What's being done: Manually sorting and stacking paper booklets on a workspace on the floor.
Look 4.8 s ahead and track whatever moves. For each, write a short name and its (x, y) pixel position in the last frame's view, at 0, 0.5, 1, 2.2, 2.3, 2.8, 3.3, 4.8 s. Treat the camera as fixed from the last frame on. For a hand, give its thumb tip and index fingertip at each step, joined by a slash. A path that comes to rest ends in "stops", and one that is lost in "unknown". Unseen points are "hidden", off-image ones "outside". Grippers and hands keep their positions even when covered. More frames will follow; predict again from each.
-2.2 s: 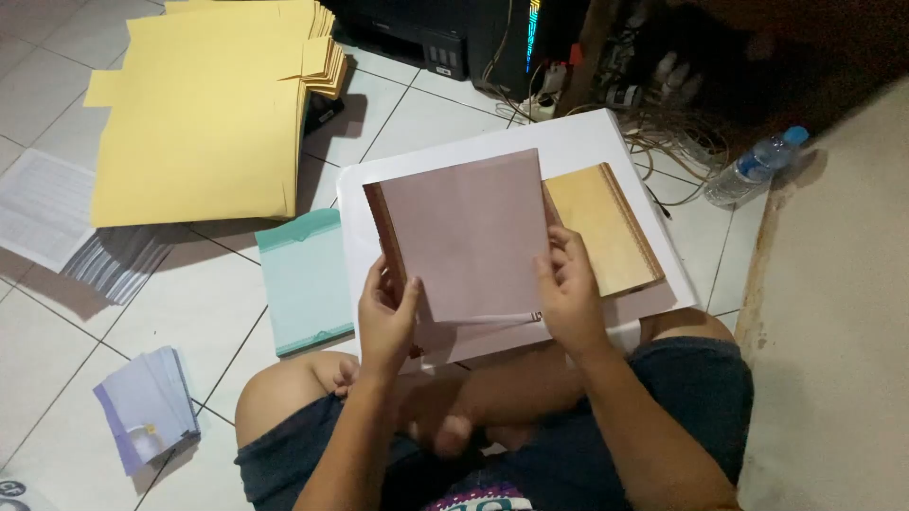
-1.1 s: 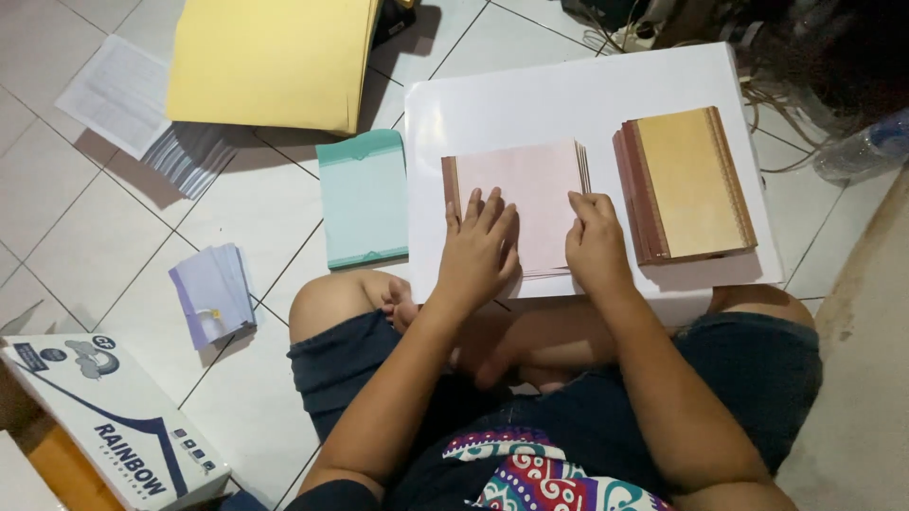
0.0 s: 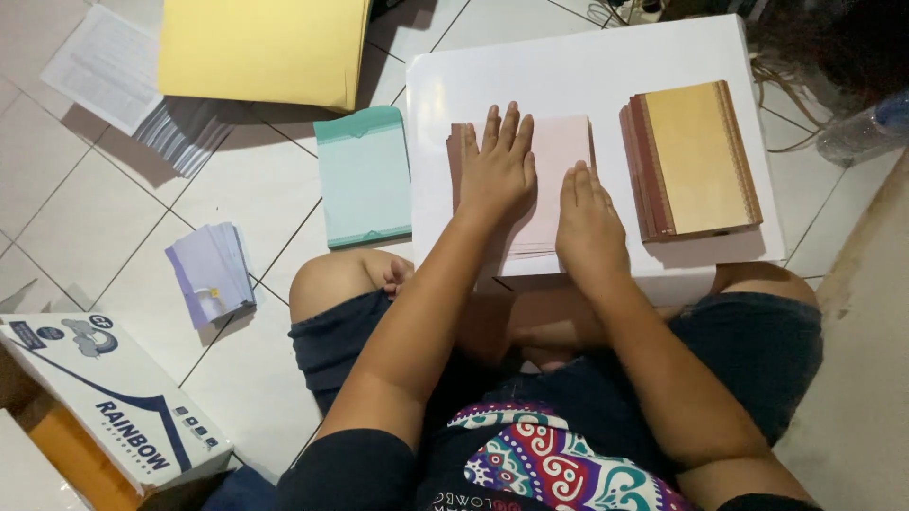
stack of pink sheets with brown border: (523, 189) (521, 188) (479, 192) (535, 198) (537, 195) (540, 176) (521, 184) (520, 189)
left hand: (529, 155)/(529, 119) (519, 157)/(528, 126) (409, 188)/(404, 183) (453, 211)/(405, 169) (464, 210)/(465, 170) (469, 195)/(460, 206) (468, 189)/(456, 173) (526, 182)/(522, 144)
right hand: (581, 212)/(572, 173) (529, 201)/(544, 164) (523, 217)/(535, 187) (598, 216)/(676, 162) (594, 214)/(614, 161) (579, 195)/(585, 183) (573, 199)/(581, 183) (535, 209)/(538, 169)

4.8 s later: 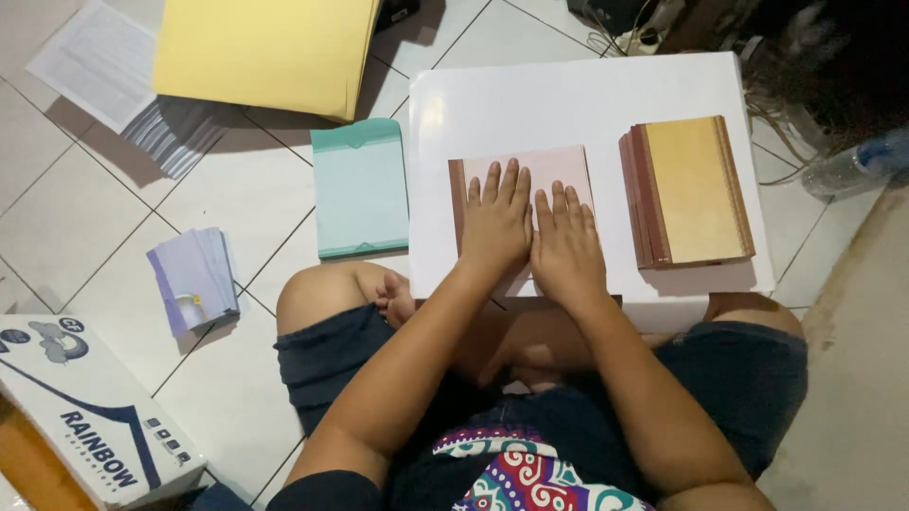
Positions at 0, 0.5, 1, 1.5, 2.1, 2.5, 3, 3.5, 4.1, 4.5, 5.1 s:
yellow and pink folded card: (692, 190) (692, 190) (692, 190) (664, 187) (618, 192) (530, 217) (524, 221) (521, 221) (513, 219) stops
left hand: (528, 206)/(525, 170) (529, 211)/(521, 173) (529, 210)/(520, 173) (528, 211)/(520, 176) (547, 236)/(486, 177) (495, 250)/(472, 197) (500, 302)/(489, 220) (504, 298)/(492, 225) (508, 298)/(493, 229) (517, 195)/(531, 162) (520, 188)/(527, 159)
right hand: (537, 234)/(540, 195) (537, 231)/(548, 193) (627, 211)/(667, 189) (626, 224)/(675, 182) (672, 230)/(658, 251) (574, 231)/(603, 194) (567, 229)/(599, 195) (558, 242)/(581, 214) (525, 255)/(518, 222) (520, 258)/(524, 218) (531, 217)/(564, 181)

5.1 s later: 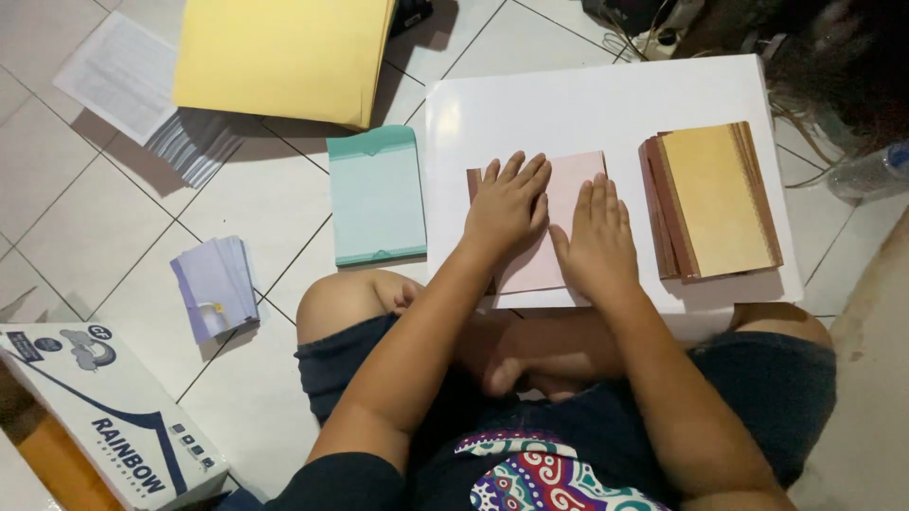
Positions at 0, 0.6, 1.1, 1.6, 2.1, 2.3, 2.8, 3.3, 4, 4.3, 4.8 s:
yellow and pink folded card: (716, 200) (716, 200) (716, 200) (716, 200) (716, 200) (716, 200) (716, 200) (716, 200) (713, 212) (725, 186) (547, 219)
left hand: (543, 195)/(550, 164) (546, 255)/(543, 214) (540, 208)/(533, 168) (540, 202)/(536, 164) (541, 201)/(536, 162) (544, 216)/(541, 179) (537, 209)/(533, 168) (546, 214)/(542, 171) (551, 229)/(555, 203) (575, 238)/(546, 182) (519, 264)/(494, 211)
right hand: (553, 224)/(587, 187) (553, 239)/(589, 206) (549, 233)/(585, 200) (546, 238)/(550, 197) (555, 225)/(569, 189) (553, 222)/(569, 185) (556, 258)/(570, 218) (574, 236)/(575, 221) (762, 222)/(756, 221) (776, 241)/(775, 247) (607, 240)/(632, 192)

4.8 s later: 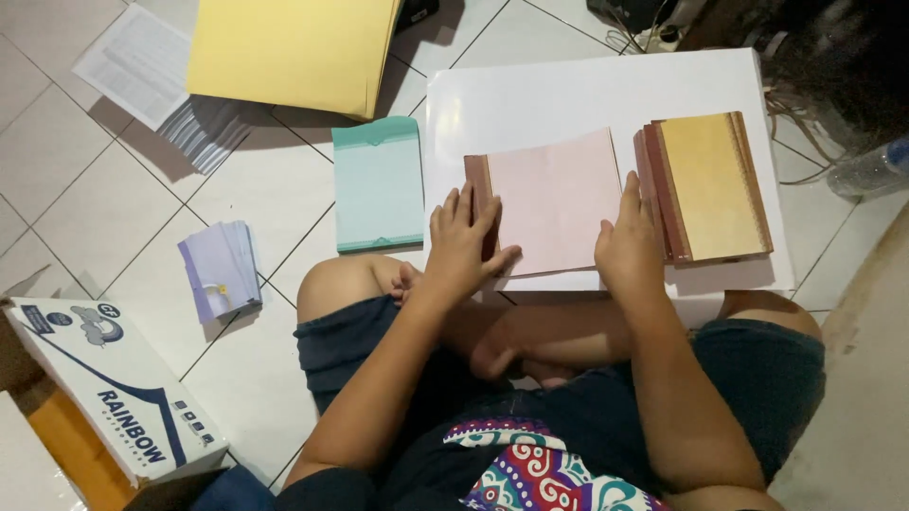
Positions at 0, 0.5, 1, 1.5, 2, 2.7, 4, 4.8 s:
left hand: (521, 250)/(498, 198) (523, 285)/(515, 215) (522, 284)/(517, 225) (524, 282)/(517, 230) (523, 281)/(516, 229) (547, 185)/(539, 151) (541, 223)/(539, 186) (599, 215)/(614, 174)
right hand: (608, 227)/(633, 179) (590, 230)/(621, 198) (587, 235)/(612, 204) (535, 206)/(535, 172) (531, 193)/(535, 158) (565, 210)/(584, 175) (557, 225)/(585, 190) (668, 225)/(726, 195)

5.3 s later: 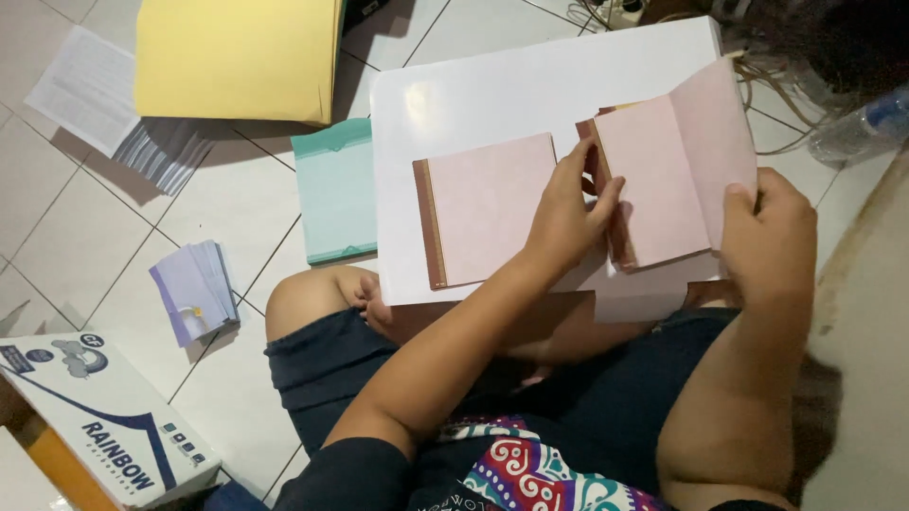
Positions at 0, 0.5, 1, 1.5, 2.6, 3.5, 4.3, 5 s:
yellow and pink folded card: (677, 173) (502, 215) (496, 212) (465, 154) stops
small white lap table: (564, 163) (564, 163) (564, 163) (564, 163) (564, 163) (555, 159) (509, 126) (512, 138)
left hand: (619, 184)/(592, 142) (444, 223)/(426, 189) (484, 295)/(456, 218) (487, 290)/(455, 221) (512, 189)/(506, 151) (400, 212)/(371, 194) (385, 207)/(383, 194) (340, 207)/(347, 207)
right hand: (745, 197)/(736, 193) (565, 247)/(572, 188) (535, 242)/(554, 209) (516, 247)/(541, 211) (521, 229)/(544, 185) (748, 239)/(738, 236) (687, 126)/(677, 104) (664, 229)/(651, 226)

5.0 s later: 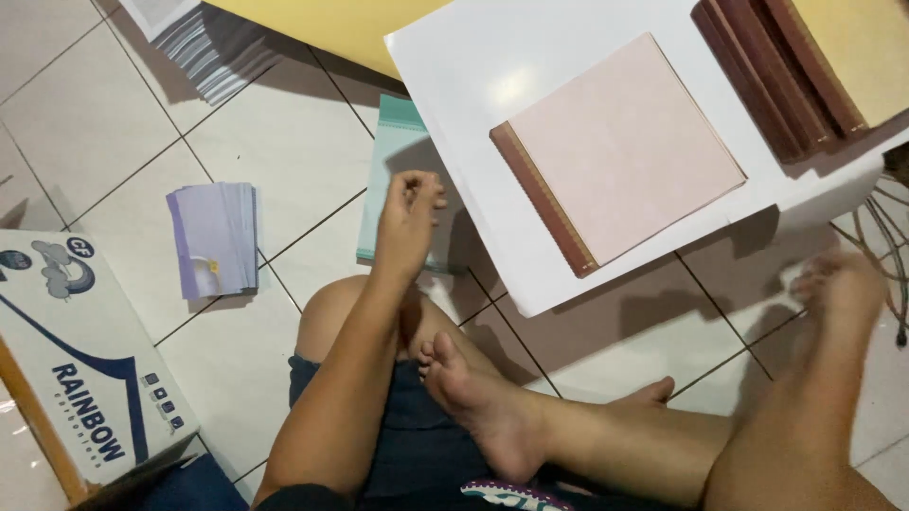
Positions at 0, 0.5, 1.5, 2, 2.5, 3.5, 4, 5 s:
stack of teal sheets: (405, 177) (429, 161) (362, 186) (387, 161) stops
stack of lavender cards: (213, 240) (213, 240) (216, 231) (238, 240) (278, 260) (273, 246) stops
left hand: (430, 184)/(433, 182) (401, 188)/(379, 175) (267, 217)/(268, 209) (209, 231)/(226, 252) (285, 263)/(273, 273) (293, 325)/(286, 314) (377, 400)/(339, 379) (403, 375)/(388, 362)
right hand: (835, 264)/(815, 256) (491, 208)/(509, 200) (361, 213)/(381, 173) (270, 258)/(300, 241) (312, 264)/(330, 258) (511, 137)/(487, 108) (426, 84)/(437, 77) outside

